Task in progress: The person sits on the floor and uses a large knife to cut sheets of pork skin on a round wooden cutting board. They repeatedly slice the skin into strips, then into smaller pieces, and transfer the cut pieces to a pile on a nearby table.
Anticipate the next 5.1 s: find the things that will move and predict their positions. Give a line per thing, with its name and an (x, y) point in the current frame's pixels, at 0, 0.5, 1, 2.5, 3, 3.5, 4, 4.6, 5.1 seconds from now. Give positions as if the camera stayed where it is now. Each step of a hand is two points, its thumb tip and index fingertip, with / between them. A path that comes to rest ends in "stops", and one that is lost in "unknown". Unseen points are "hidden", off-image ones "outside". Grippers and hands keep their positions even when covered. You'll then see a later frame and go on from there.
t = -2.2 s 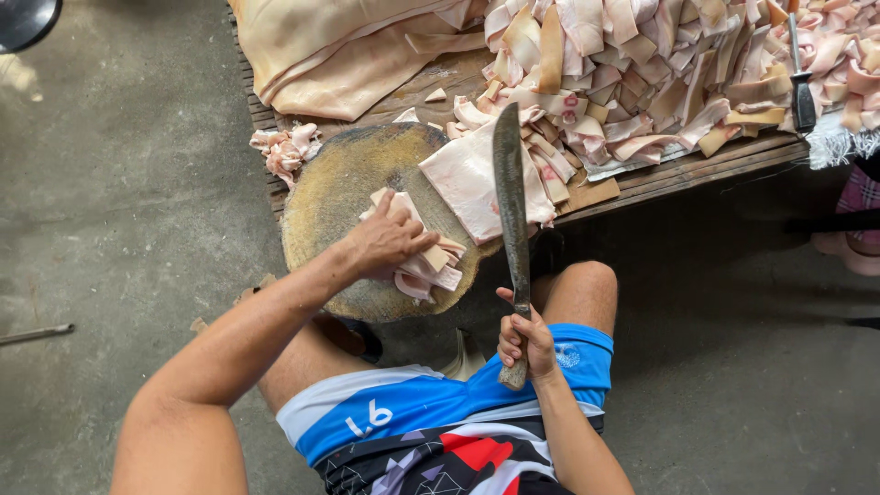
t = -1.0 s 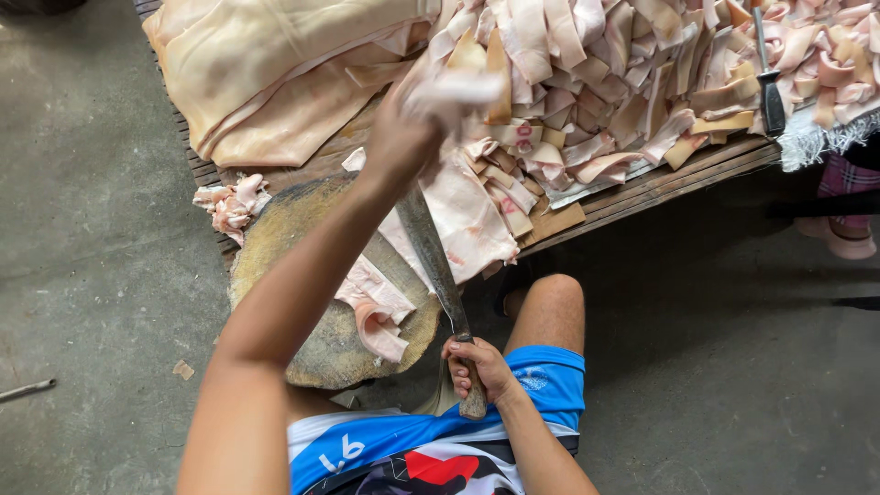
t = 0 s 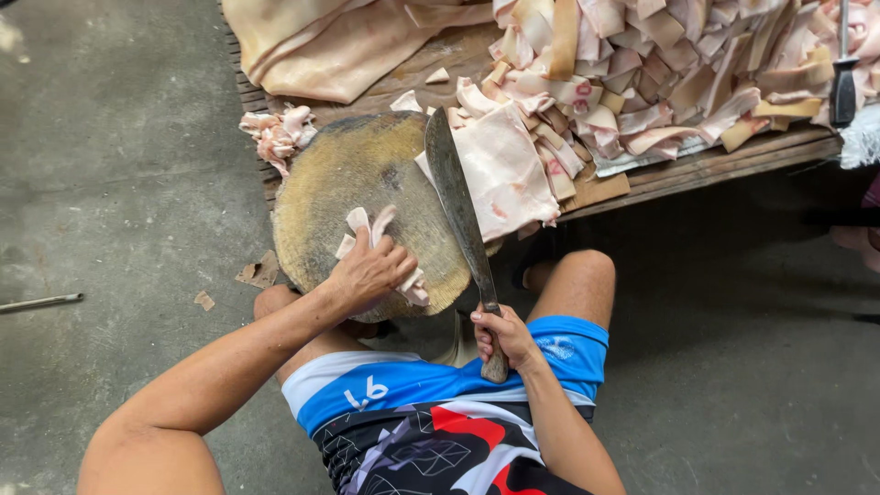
large machete-style knife: (467, 238) (464, 252) (434, 255) (451, 225) (407, 211) (700, 268) (440, 231) (442, 214) (392, 217)
square sheet of pork skin: (495, 173) (495, 173) (487, 197) (381, 247) (377, 233) (386, 231) (382, 234) (354, 240) (367, 235)
handful of pork skin strips: (382, 253) (484, 151) hidden hidden hidden hidden hidden hidden hidden
bunch of pale pork skin strips: hidden hidden hidden hidden hidden hidden hidden (406, 255) (334, 294)
left hand: (394, 280)/(403, 263) (474, 173)/(478, 157) (493, 201)/(516, 175) (345, 268)/(337, 238) (333, 224)/(327, 210) (328, 216)/(326, 204) (331, 212)/(323, 192) (317, 225)/(316, 210) (323, 236)/(319, 222)
right hand: (474, 318)/(482, 326) (466, 317)/(473, 324) (451, 317)/(453, 322) (474, 300)/(481, 259) (447, 298)/(443, 264) (494, 352)/(494, 325) (478, 314)/(476, 275) (479, 294)/(480, 259) (440, 308)/(434, 273)

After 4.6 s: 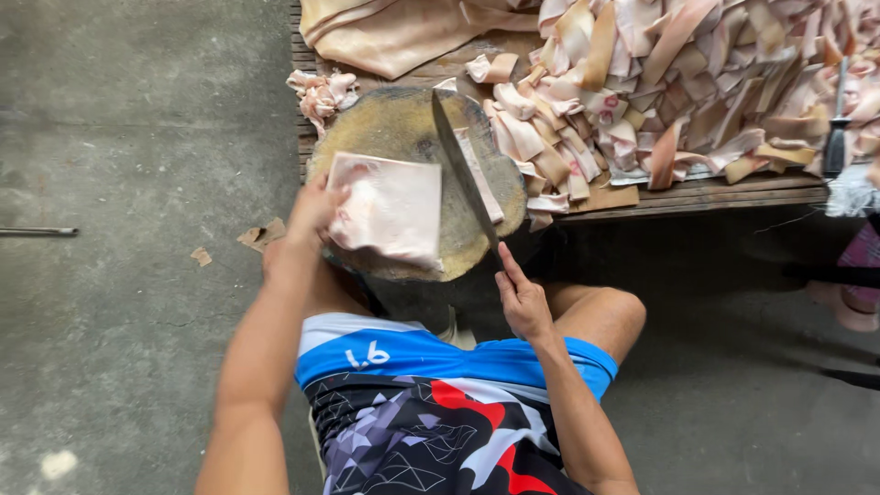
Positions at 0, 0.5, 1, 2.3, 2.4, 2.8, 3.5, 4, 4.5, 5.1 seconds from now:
large machete-style knife: (473, 197) (431, 186) (438, 200) (450, 175) (445, 196) (523, 146) (462, 190) (421, 196) (426, 205) (473, 193)
square sheet of pork skin: (386, 209) (400, 206) (399, 207) (392, 214) (393, 212) (406, 203) (388, 201) (390, 200) (394, 207) (385, 213)
bunch of pale pork skin strips: (480, 175) (430, 168) stops
left hand: (352, 191)/(353, 179) (355, 203)/(353, 191) (356, 206)/(353, 193) (358, 215)/(352, 200) (359, 214)/(355, 199) (375, 206)/(370, 187) (372, 219)/(362, 205) (362, 221)/(359, 211) (365, 223)/(360, 215) (362, 219)/(369, 207)
right hand: (497, 277)/(502, 244) (460, 280)/(462, 245) (478, 293)/(476, 270) (477, 296)/(481, 266) (472, 292)/(475, 259) (527, 320)/(516, 296) (484, 271)/(489, 236) (452, 289)/(452, 254) (470, 300)/(468, 270) (489, 293)/(500, 254)

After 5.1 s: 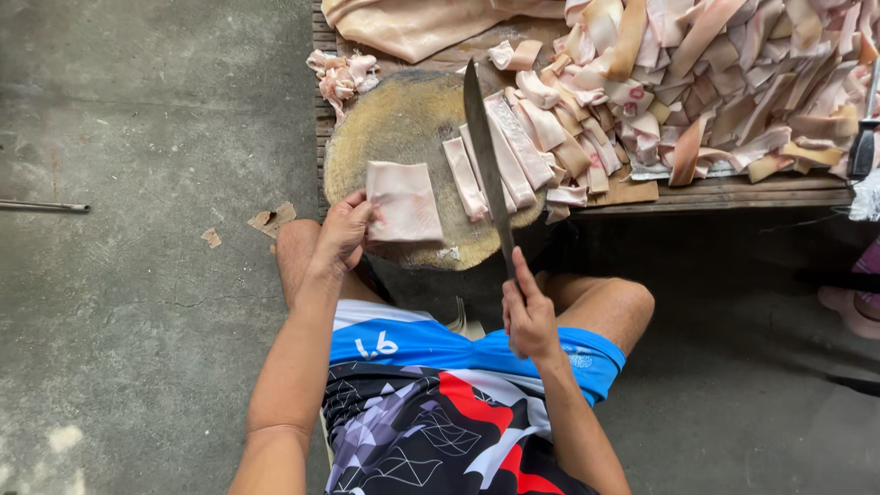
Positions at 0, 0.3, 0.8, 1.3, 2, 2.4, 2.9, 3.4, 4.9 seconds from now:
large machete-style knife: (494, 186) (462, 203) (445, 169) (441, 198) (463, 179) (430, 205) (431, 200) (548, 143) (590, 210)
square sheet of pork skin: (401, 202) (407, 207) (415, 207) (406, 207) (419, 218) (420, 220) (426, 215) (414, 198) hidden
bunch of pale pork skin strips: (500, 159) (500, 159) (500, 159) (500, 159) (500, 159) (500, 159) (500, 159) (500, 159) (559, 138)
left hand: (377, 207)/(385, 195) (385, 210)/(388, 200) (398, 226)/(399, 229) (391, 223)/(391, 222) (398, 207)/(408, 195) (397, 215)/(397, 210) (396, 212)/(399, 205) (360, 198)/(357, 181) (438, 239)/(518, 197)
right hand: (506, 287)/(517, 249) (486, 307)/(494, 268) (478, 298)/(484, 258) (473, 291)/(477, 259) (487, 302)/(494, 262) (462, 304)/(464, 267) (469, 297)/(469, 266) (504, 311)/(526, 287) (565, 295)/(582, 264)

